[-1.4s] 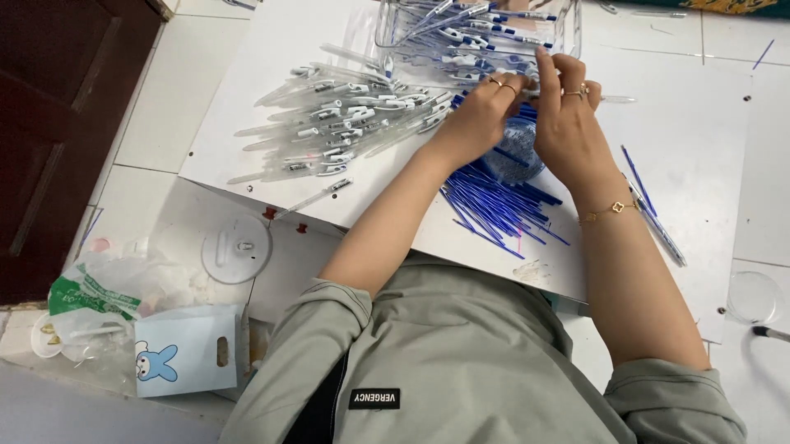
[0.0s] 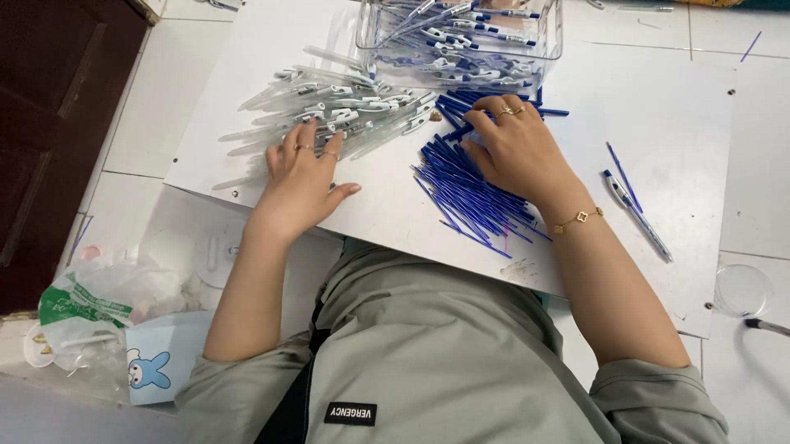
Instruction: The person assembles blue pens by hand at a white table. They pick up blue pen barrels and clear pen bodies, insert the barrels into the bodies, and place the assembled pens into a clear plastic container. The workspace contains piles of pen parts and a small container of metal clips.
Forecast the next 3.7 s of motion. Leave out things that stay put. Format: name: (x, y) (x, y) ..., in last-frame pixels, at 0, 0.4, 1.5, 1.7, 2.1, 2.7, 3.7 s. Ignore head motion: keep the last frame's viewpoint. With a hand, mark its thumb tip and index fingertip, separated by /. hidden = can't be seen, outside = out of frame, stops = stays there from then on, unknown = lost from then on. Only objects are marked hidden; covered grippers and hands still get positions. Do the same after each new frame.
clear pen body: hidden (402, 145) (402, 145) (402, 145) (402, 145) (374, 148) (410, 171)
left hand: (357, 184)/(341, 138) (348, 169)/(326, 119) (408, 170)/(396, 165) (404, 168)/(393, 161) (393, 163)/(378, 164) (368, 154)/(361, 155) (426, 177)/(432, 173)
right hand: (468, 143)/(468, 119) (471, 141)/(469, 123) (495, 135)/(505, 119) (503, 158)/(511, 136) (509, 159)/(505, 142) (499, 135)/(505, 141) (507, 122)/(510, 127)

